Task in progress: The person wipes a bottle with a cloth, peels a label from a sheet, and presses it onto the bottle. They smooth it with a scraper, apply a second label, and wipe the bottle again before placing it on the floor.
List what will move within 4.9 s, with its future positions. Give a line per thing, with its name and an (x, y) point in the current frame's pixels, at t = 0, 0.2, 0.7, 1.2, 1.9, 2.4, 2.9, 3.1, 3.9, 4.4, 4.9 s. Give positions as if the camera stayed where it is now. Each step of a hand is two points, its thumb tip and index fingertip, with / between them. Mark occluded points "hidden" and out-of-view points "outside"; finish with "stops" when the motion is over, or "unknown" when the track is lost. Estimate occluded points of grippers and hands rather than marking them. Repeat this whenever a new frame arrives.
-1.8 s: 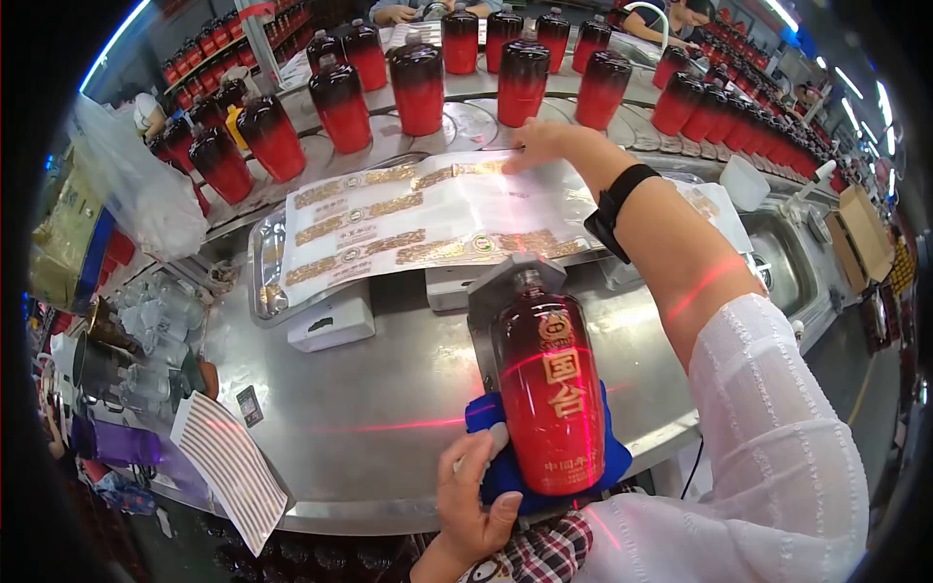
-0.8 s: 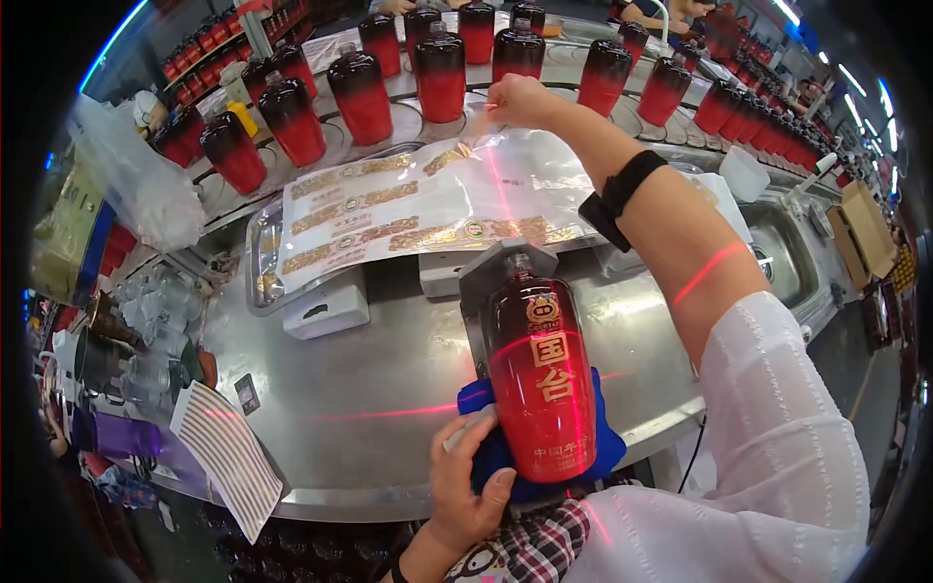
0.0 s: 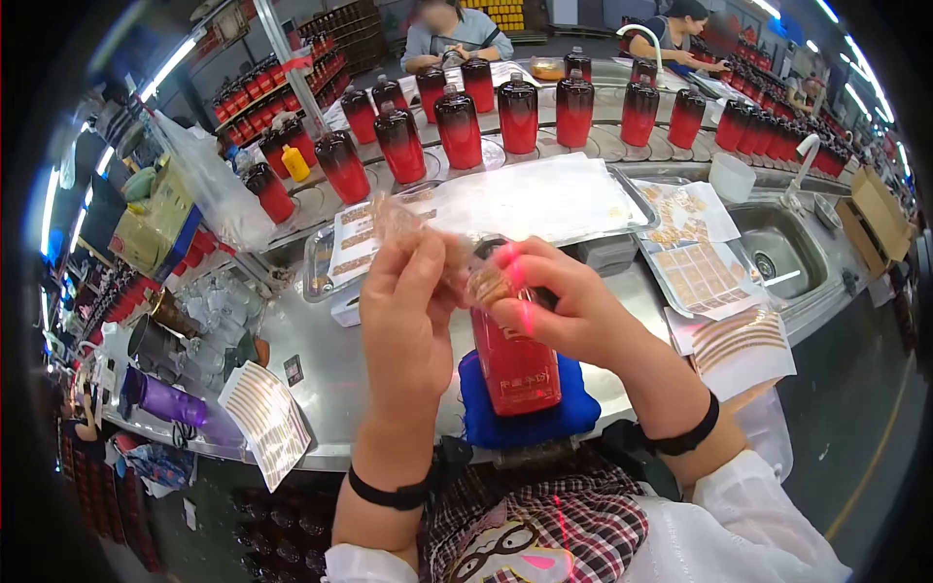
wide gold label with round emblem: (449, 262) (495, 330) (514, 352) (512, 355) (514, 355) (510, 353) (504, 352) (501, 351) (502, 358) (489, 356) (509, 353)
dark green scraper: hidden hidden (600, 337) (593, 339) (584, 343) (571, 337) (564, 346) (563, 348) (562, 357) stops
left hand: (424, 240)/(443, 235) (442, 323)/(454, 318) (458, 358)/(463, 358) (461, 363)/(466, 365) (472, 362)/(477, 367) (474, 361)/(478, 364) (466, 374)/(436, 355) (515, 410)/(453, 354) (476, 364)/(481, 369) (523, 407)/(468, 359) (529, 403)/(478, 345)
right hand: (495, 316)/(502, 301) (558, 340)/(562, 337) (572, 339)/(580, 342) (564, 344)/(574, 343) (556, 345)/(564, 345) (537, 382)/(528, 337) (535, 386)/(524, 344) (530, 402)/(530, 333) (540, 409)/(528, 357) stops

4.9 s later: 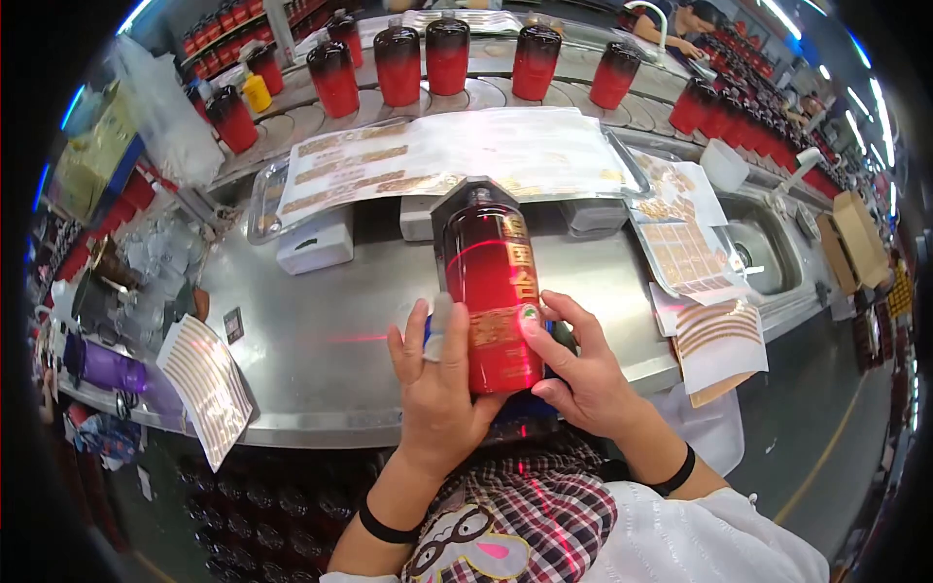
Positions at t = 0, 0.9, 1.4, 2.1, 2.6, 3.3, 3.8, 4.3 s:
dark green scraper: (561, 337) (570, 332) (570, 334) (571, 334) (547, 321) (560, 339) (548, 378) (562, 320)
left hand: (511, 381)/(457, 308) (523, 384)/(482, 305) (518, 382)/(484, 309) (521, 381)/(491, 305) (522, 383)/(476, 305) (545, 383)/(544, 327) (510, 387)/(479, 331) (509, 387)/(447, 316)
right hand: (527, 389)/(521, 327) (537, 390)/(542, 322) (530, 389)/(531, 323) (533, 387)/(538, 316) (548, 309)/(546, 277) (564, 320)/(561, 302) (558, 386)/(559, 363) (553, 322)/(554, 294)

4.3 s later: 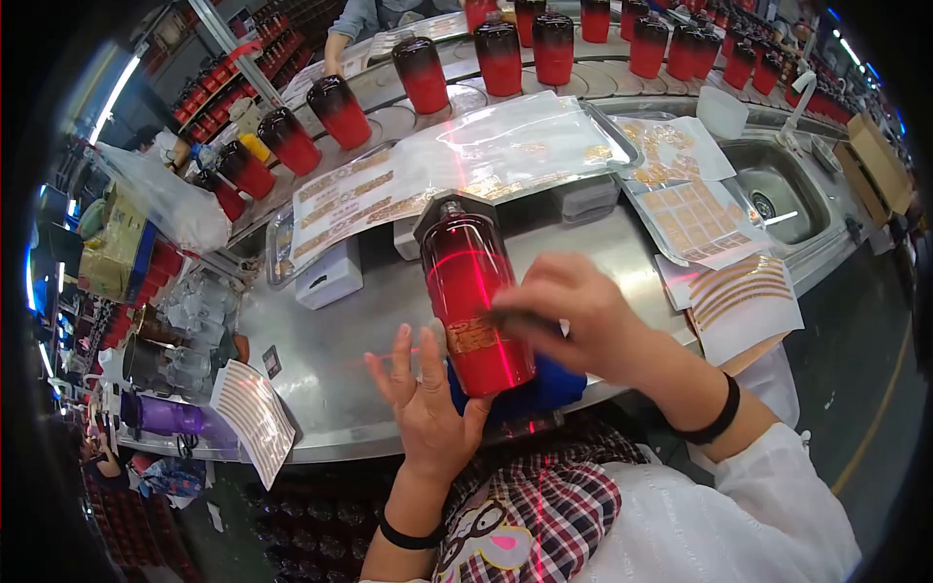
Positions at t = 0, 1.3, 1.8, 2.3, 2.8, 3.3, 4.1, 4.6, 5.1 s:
wide gold label with round emblem: (475, 334) (473, 333) (481, 328) (485, 329) (478, 331) (480, 330) (490, 318) stops
dark green scraper: (522, 321) (537, 330) (521, 260) (514, 291) (522, 331) (538, 326) (640, 295) hidden hidden
left hand: (499, 388)/(422, 332) (500, 389)/(414, 326) (504, 385)/(411, 322) (506, 388)/(429, 325) (501, 385)/(429, 321) (503, 376)/(444, 317) (519, 379)/(438, 316) (501, 385)/(435, 321) (598, 435)/(590, 402)
right hand: (516, 323)/(507, 297) (532, 315)/(530, 295) (507, 279)/(511, 255) (505, 301)/(500, 278) (521, 345)/(506, 314) (529, 314)/(533, 302) (637, 305)/(639, 276) (736, 324)/(733, 303) (723, 348)/(728, 324)

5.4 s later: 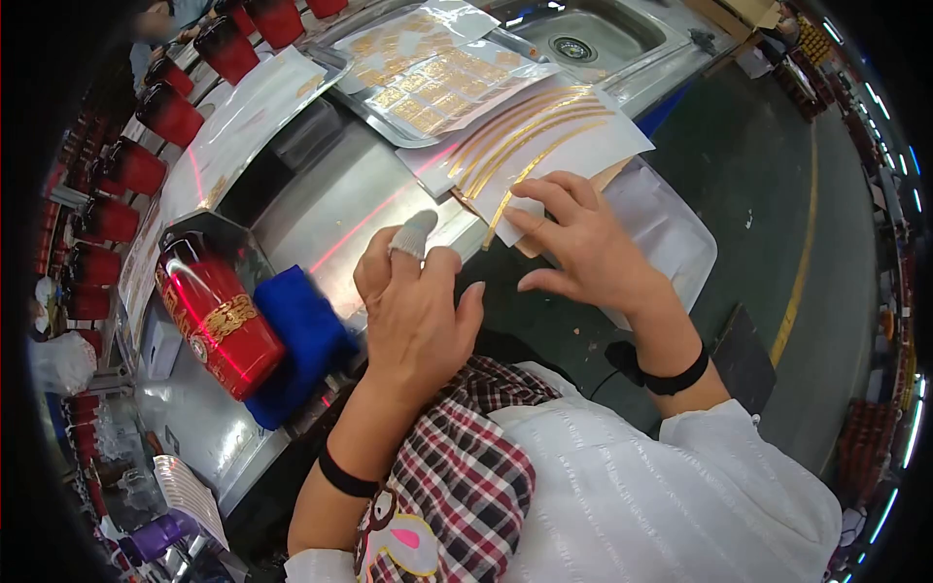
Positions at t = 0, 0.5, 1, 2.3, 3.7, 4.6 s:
wide gold label with round emblem: (222, 324) (222, 324) (222, 324) (230, 329) (224, 331) (240, 322)
thin curved gold strip label: (531, 165) (536, 163) (399, 304) (275, 326) (289, 315) (288, 306)
left hand: (469, 291)/(451, 268) (493, 240)/(476, 240) (389, 333)/(371, 332) (241, 390)/(215, 351) (232, 373)/(206, 319) (259, 377)/(194, 350)
right hand: (531, 270)/(516, 217) (532, 251)/(519, 215) (428, 305)/(433, 292) (287, 328)/(293, 315) (293, 316)/(306, 302) (287, 310)/(302, 300)

